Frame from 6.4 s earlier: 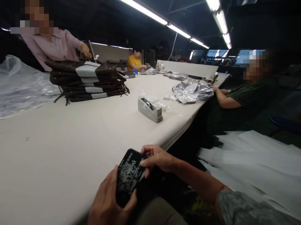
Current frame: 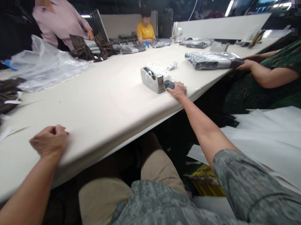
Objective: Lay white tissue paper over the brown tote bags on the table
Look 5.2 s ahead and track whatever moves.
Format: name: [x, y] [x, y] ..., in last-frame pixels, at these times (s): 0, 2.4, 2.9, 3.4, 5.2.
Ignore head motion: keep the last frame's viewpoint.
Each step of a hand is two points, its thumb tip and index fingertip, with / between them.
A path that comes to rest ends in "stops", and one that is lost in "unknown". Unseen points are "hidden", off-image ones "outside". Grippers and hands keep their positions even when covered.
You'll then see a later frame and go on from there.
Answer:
black smartphone: [171, 85] [165, 80] [168, 84] stops
brown tote bag: hidden hidden hidden [8, 138] [80, 99]
right hand: [168, 89]/[174, 84] [170, 74]/[172, 73] [179, 80]/[177, 75] [70, 111]/[79, 110] unknown

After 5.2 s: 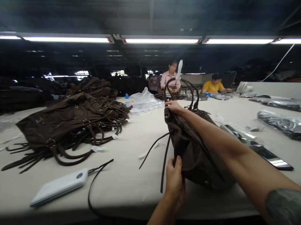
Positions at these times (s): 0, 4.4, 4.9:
brown tote bag: [198, 150] [182, 155] [177, 154]

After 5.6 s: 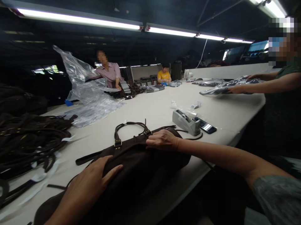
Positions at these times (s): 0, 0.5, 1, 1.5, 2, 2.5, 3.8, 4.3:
brown tote bag: [129, 175] [121, 177] [130, 182] [134, 176] [127, 163] [126, 171] [132, 161] [128, 155]
left hand: [119, 165]/[111, 159] [94, 214]/[111, 194] [82, 223]/[101, 200] [94, 222]/[110, 203] unknown
right hand: [146, 149]/[150, 145] [164, 154]/[166, 157] [180, 154]/[171, 158] [186, 172]/[172, 169] [166, 163]/[159, 152] [167, 177]/[161, 157] [152, 197]/[138, 176] [156, 144]/[159, 140]

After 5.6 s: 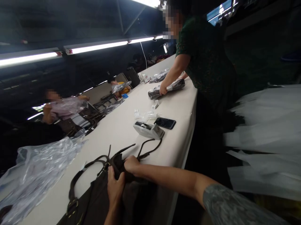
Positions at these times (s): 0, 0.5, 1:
brown tote bag: [106, 203] [109, 204] [105, 215]
right hand: [120, 163]/[121, 167] [120, 163]/[120, 162] [133, 167]/[133, 180]

